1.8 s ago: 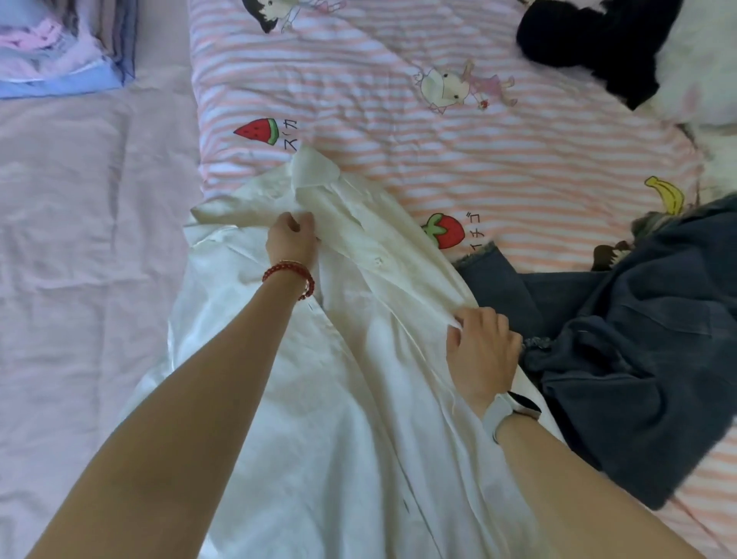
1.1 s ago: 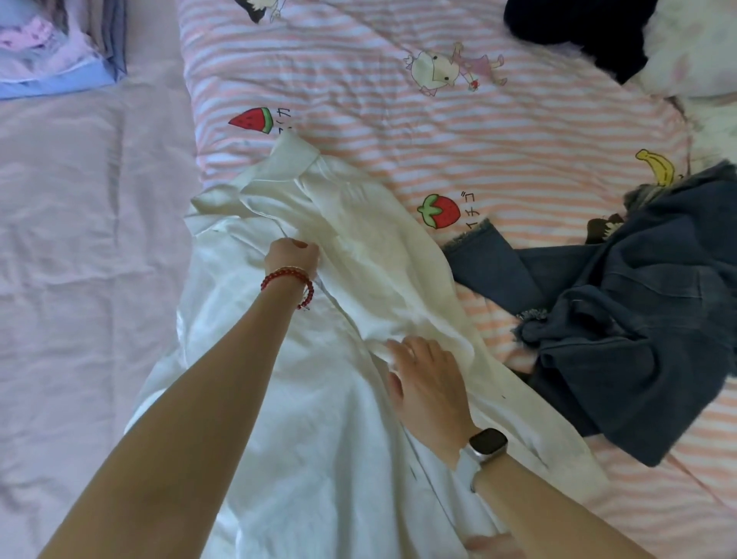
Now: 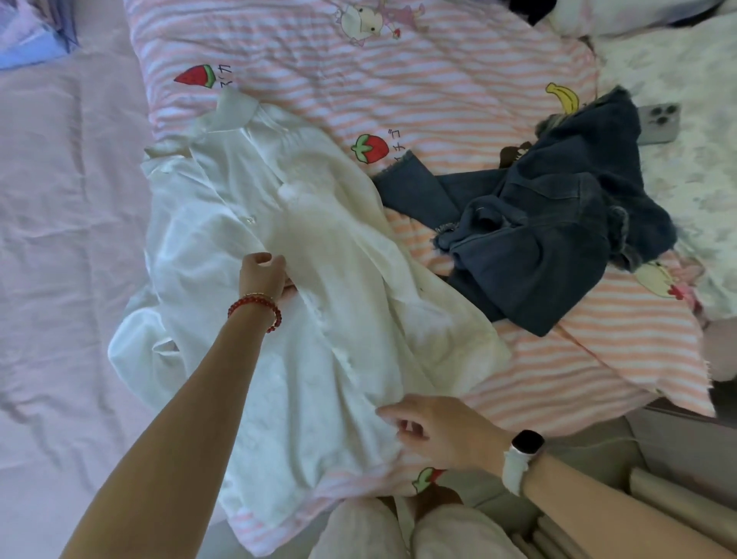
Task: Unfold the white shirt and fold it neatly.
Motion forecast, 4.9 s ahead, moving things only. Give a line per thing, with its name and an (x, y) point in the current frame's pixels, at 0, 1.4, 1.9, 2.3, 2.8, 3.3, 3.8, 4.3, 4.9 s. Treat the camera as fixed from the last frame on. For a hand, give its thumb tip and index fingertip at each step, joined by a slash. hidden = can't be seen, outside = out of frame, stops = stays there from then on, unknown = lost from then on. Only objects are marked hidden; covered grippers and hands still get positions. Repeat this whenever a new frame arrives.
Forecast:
white shirt: (297, 294) (312, 270) (292, 283) (297, 293) (311, 300) (299, 296) (317, 299) (331, 297) (338, 301)
left hand: (280, 261)/(281, 258) (413, 220)/(393, 195) (352, 353)/(347, 354) (331, 357)/(332, 361) (329, 360)/(329, 362) (343, 392)/(345, 396) (346, 390)/(344, 394) (385, 385)/(380, 379) (420, 391)/(401, 378)
right hand: (396, 428)/(374, 405) (608, 108)/(633, 70) (407, 356)/(404, 363) (430, 356)/(448, 363) (474, 348)/(496, 365) (449, 343)/(452, 339) (542, 332)/(532, 349) (532, 330)/(525, 322) (562, 332)/(564, 336)

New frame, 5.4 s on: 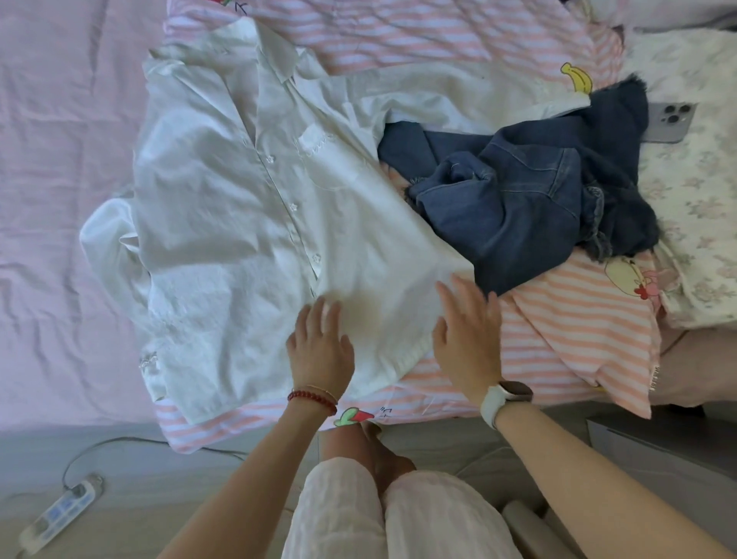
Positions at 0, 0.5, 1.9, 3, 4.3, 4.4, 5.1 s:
white shirt: (294, 219) (289, 209) (313, 109) (271, 215) (275, 213) (277, 208) (260, 210)
left hand: (343, 342)/(335, 307) (294, 206)/(299, 198) (434, 33)/(428, 37) (249, 205)/(245, 234) (254, 148)/(244, 155) (256, 148)/(253, 158) (217, 253)/(211, 260)
right hand: (443, 320)/(440, 287) (358, 227)/(362, 237) (517, 74)/(515, 80) (308, 221)/(307, 205) (350, 158)/(348, 172) (354, 157)/(359, 167) (262, 196)/(265, 182)

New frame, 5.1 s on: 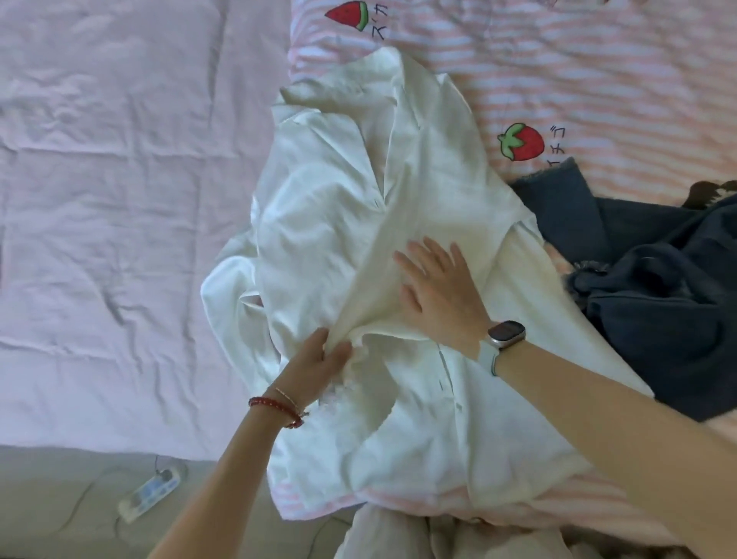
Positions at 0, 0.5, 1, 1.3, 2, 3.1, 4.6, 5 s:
white shirt: (397, 294) (398, 291) (391, 293) (382, 299) (381, 304) (399, 302) (402, 256) (392, 235)
left hand: (350, 342)/(343, 351) (247, 358)/(233, 366) (171, 378)/(178, 388) (126, 376)/(119, 377) (228, 331)/(234, 326) (314, 282)/(324, 256) (280, 119)/(277, 133) (302, 70)/(290, 71)
right hand: (403, 280)/(400, 255) (340, 403)/(342, 393) (344, 435)/(327, 405) (308, 417)/(317, 418) (285, 325)/(311, 318) (393, 296)/(392, 305) (432, 96)/(432, 76) (393, 74)/(392, 46)

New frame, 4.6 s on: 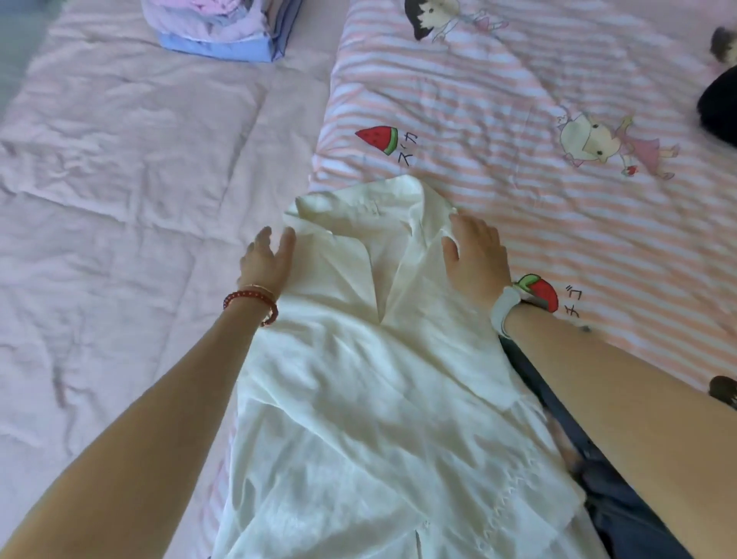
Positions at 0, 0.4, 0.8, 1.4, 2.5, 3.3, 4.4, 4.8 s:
white shirt: (391, 398) (385, 372) (382, 374) (406, 543) (420, 508) (414, 510) (420, 477) (404, 474)
left hand: (289, 231)/(284, 237) (321, 189)/(309, 191) (323, 193)/(306, 198) (317, 486)/(314, 468) (323, 369)/(308, 337) (274, 352)/(261, 331) (272, 448)/(273, 443) (263, 550)/(276, 513)
right hand: (449, 237)/(452, 215) (413, 203)/(417, 175) (427, 190)/(439, 178) (508, 454)/(498, 443) (566, 340)/(558, 336) (505, 342)/(513, 340) (583, 478)/(594, 473) outside

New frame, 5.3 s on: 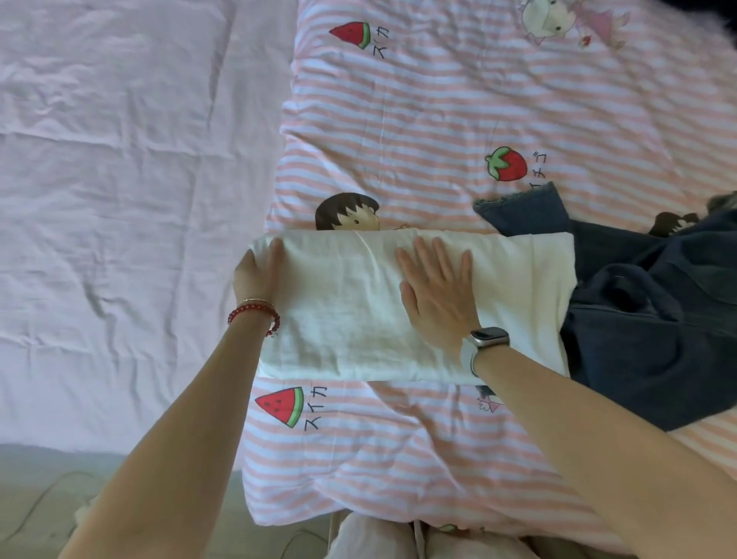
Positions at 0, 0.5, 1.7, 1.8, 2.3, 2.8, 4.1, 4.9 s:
white shirt: (409, 305) (402, 303) (405, 304) (406, 303) (341, 318) (324, 303) (333, 316) (316, 309)
left hand: (270, 240)/(277, 259) (235, 252)/(223, 244) (432, 317)/(412, 281) (424, 313)/(410, 281) (257, 299)/(292, 300) (259, 292)/(241, 289) (238, 256)/(231, 263) (251, 283)/(232, 256)
right hand: (404, 282)/(400, 251) (456, 257)/(457, 227) (508, 258)/(515, 253) (516, 252)/(527, 254) (292, 254)/(297, 246) (302, 351)/(297, 341) (437, 349)/(428, 351) (401, 314)/(400, 291)

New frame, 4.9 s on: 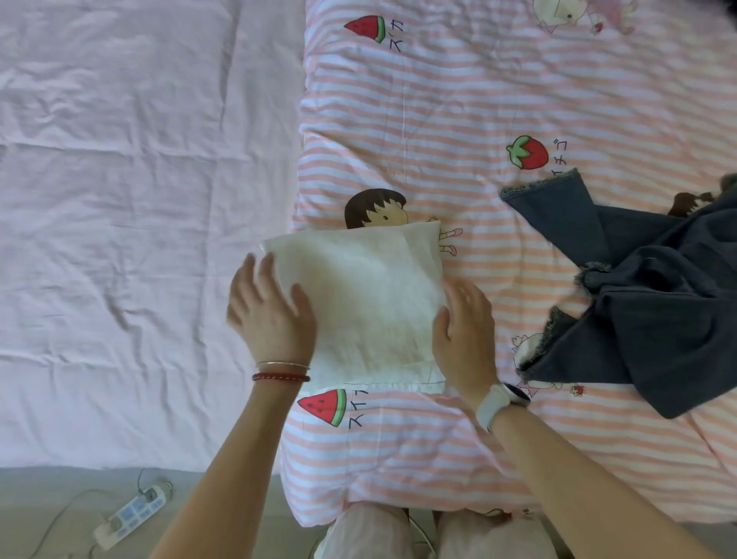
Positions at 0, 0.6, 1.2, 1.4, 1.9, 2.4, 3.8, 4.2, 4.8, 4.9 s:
white shirt: (359, 307) (361, 306) (389, 358) (385, 475) outside outside outside outside outside outside
left hand: (294, 285)/(271, 258) (297, 283)/(276, 281) (318, 336)/(308, 331) (298, 457)/(290, 471) outside outside outside outside outside outside
right hand: (445, 306)/(438, 284) (417, 272)/(431, 251) (451, 330)/(455, 309) (449, 425)/(453, 397) outside outside outside outside outside outside

